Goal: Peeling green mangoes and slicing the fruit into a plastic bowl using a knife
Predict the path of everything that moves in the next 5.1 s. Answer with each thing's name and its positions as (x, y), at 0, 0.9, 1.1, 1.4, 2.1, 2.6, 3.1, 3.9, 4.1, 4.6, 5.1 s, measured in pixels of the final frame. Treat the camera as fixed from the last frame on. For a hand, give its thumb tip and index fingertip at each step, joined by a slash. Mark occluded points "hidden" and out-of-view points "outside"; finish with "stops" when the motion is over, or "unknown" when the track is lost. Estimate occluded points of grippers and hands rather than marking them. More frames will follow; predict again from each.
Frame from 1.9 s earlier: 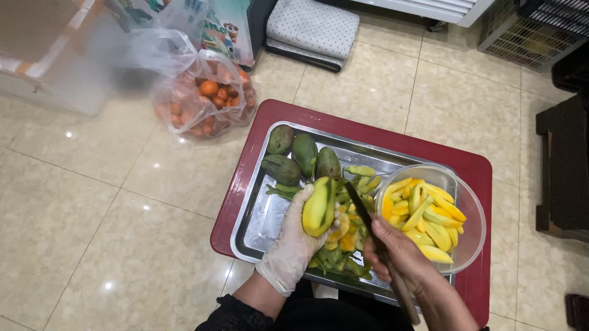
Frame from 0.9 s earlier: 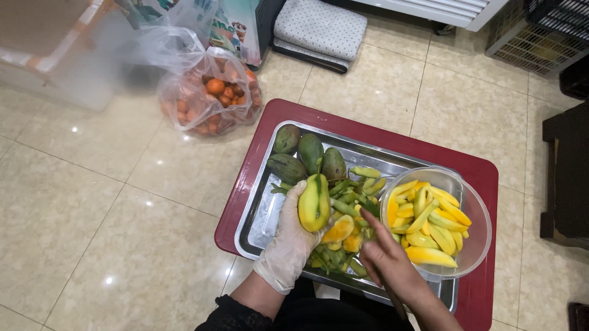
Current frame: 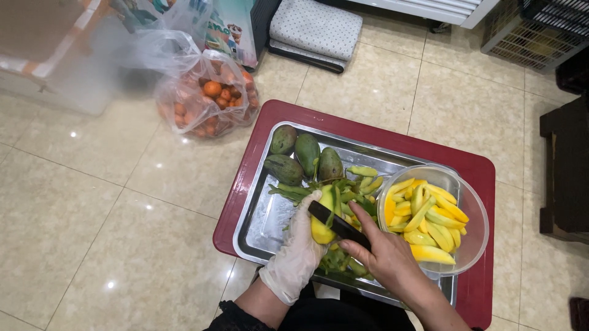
peeled mango: (325, 215) (324, 220) (333, 229) (327, 224) (336, 236) (316, 220) (305, 202) (354, 213) (358, 215) (362, 223) (364, 228)
dark-bladed knife with wooden handle: (368, 244) (379, 240) (379, 231) (384, 237) (388, 244) (380, 272) (386, 263) stops
left hand: (316, 191)/(326, 193) (318, 193)/(327, 195) (332, 204)/(338, 196) (324, 205)/(329, 199) (327, 220)/(359, 216) (307, 200)/(339, 189) (290, 188)/(307, 179) (344, 188)/(349, 185) (346, 188)/(352, 192) (350, 194)/(355, 197) (352, 202)/(367, 206)
right hand: (343, 242)/(351, 203) (355, 237)/(365, 201) (355, 225)/(366, 191) (363, 233)/(372, 197) (369, 213)/(357, 193) (353, 247)/(352, 220) (379, 250)/(372, 224) (388, 252)/(377, 212) (390, 255)/(379, 214) (380, 261)/(377, 222) (377, 260)/(377, 219)

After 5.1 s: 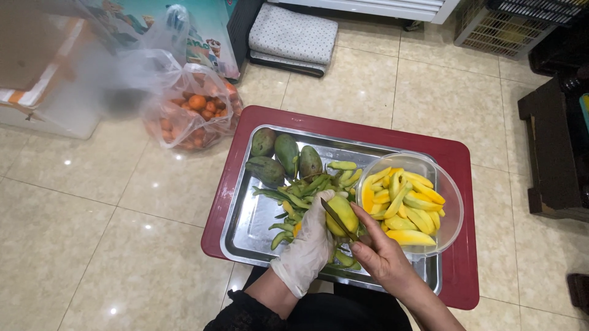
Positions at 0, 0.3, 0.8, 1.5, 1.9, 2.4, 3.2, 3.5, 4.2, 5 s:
peeled mango: (341, 216) (341, 215) (342, 219) (345, 220) (348, 221) (355, 221) (357, 224) (375, 221) (393, 223) (371, 224)
dark-bladed knife with wooden handle: (363, 246) (361, 246) (361, 247) (362, 249) (367, 249) (380, 248) (376, 238) (390, 233) (397, 230) (417, 237)
left hand: (327, 192)/(343, 195) (325, 191)/(342, 193) (327, 193)/(347, 196) (334, 191)/(352, 189) (337, 192)/(356, 191) (333, 193)/(361, 190) (357, 214)/(365, 199) (377, 211)/(382, 196) (402, 212)/(400, 210) (372, 218)/(382, 204)
right hand: (353, 243)/(352, 206) (352, 243)/(350, 206) (353, 245)/(351, 208) (356, 245)/(358, 204) (362, 245)/(362, 205) (366, 250)/(373, 206) (361, 246)/(366, 197) (371, 238)/(379, 195) (393, 239)/(393, 197) (405, 216)/(402, 228)

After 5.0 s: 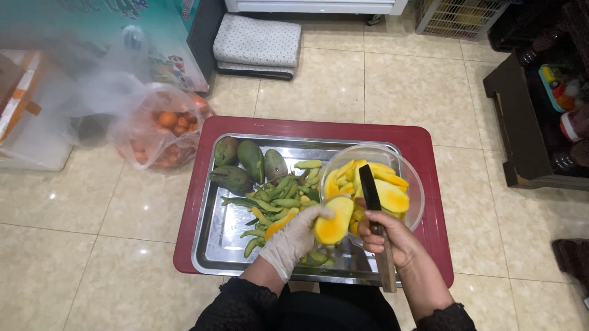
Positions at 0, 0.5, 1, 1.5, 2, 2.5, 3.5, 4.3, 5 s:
peeled mango: (334, 220) (319, 194) (312, 178) (315, 187) (318, 191) (322, 196) (326, 206) (328, 210) (342, 214)
dark-bladed knife with wooden handle: (377, 226) (381, 241) (352, 253) (352, 252) (350, 245) (348, 239) (357, 241) (365, 228) (375, 213)
thin mango slice: hidden hidden hidden hidden hidden hidden hidden (339, 210) (357, 198)
left hand: (333, 213)/(344, 198) (313, 178)/(328, 162) (299, 161)/(308, 148) (300, 169)/(311, 158) (304, 175)/(315, 163) (309, 180)/(319, 168) (313, 189)/(324, 191) (319, 186)/(331, 187) (335, 186)/(346, 192)
right hand: (364, 207)/(362, 219) (378, 230)/(390, 200) (337, 255)/(349, 213) (335, 251)/(343, 213) (332, 243)/(338, 206) (328, 237)/(339, 203) (340, 242)/(349, 205) (348, 229)/(354, 196) (364, 216)/(366, 187)

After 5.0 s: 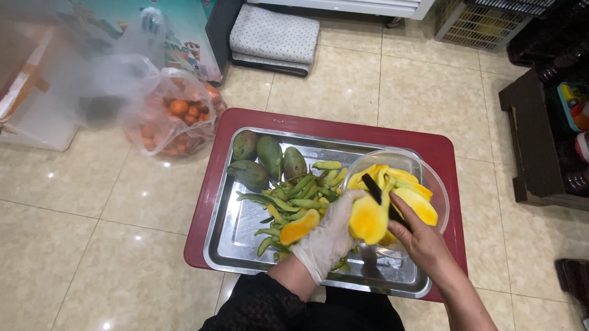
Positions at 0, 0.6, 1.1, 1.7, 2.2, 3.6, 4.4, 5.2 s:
peeled mango: (367, 220) (368, 220) (359, 208) (358, 206) (367, 219) (378, 230) (359, 210) (354, 211)
dark-bladed knife with wooden handle: (401, 222) (437, 215) (408, 249) (398, 267) (388, 242) (410, 222) (420, 242) (370, 264)
thin mango slice: (384, 204) (400, 205) hidden hidden hidden hidden hidden hidden
narrow pale mango strip: hidden hidden hidden hidden (371, 205) (400, 195) hidden hidden
left hand: (362, 190)/(371, 197) (364, 195)/(386, 206) (356, 186)/(374, 178) (351, 186)/(378, 191) (350, 192)/(368, 197) (370, 207)/(395, 222) (348, 198)/(353, 187) (349, 184)/(349, 179)
right hand: (390, 224)/(393, 193) (426, 217)/(424, 197) (405, 262)/(415, 213) (384, 268)/(388, 229) (373, 242)/(381, 208) (408, 196)/(405, 212) (434, 215)/(383, 217) (361, 271)/(369, 220)

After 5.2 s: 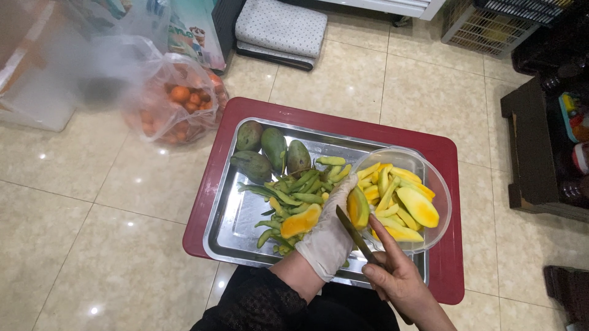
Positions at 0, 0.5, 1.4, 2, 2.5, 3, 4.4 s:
peeled mango: (358, 208) (358, 213) (359, 215) (359, 216) (364, 217) (369, 219) (378, 224)
dark-bladed knife with wooden handle: (372, 260) (376, 264) (373, 255) (374, 252) (379, 247) (382, 251) (388, 251)
left hand: (355, 180)/(354, 175) (354, 187)/(373, 193) (355, 191)/(368, 196) (355, 183)/(365, 187) (355, 188)/(361, 190) (356, 187)/(363, 188) (384, 225)/(381, 183)
right hand: (363, 266)/(373, 217) (360, 266)/(370, 217) (360, 258)/(371, 215) (362, 256)/(371, 211) (371, 244)/(370, 210) (375, 245)/(375, 207) (371, 258)/(383, 202)

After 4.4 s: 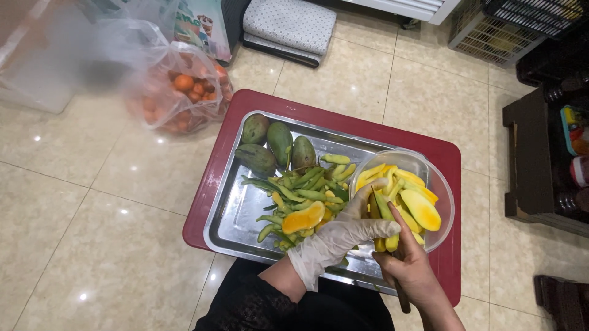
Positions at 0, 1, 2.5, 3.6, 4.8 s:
peeled mango: (385, 223) (380, 226) (357, 221) (339, 195) (351, 208)
dark-bladed knife with wooden handle: (391, 252) (387, 242) (395, 234) (370, 275) (370, 253)
long oval mango slice: hidden hidden (420, 214) (394, 196) (394, 196)
left hand: (392, 225)/(389, 183) (385, 208)/(397, 194) (358, 212)/(378, 214) (339, 173)/(351, 163) (340, 178)/(354, 170)
right hand: (374, 257)/(389, 203) (377, 253)/(381, 199) (384, 228)/(381, 245) (360, 280)/(371, 233) (356, 253)/(368, 215)

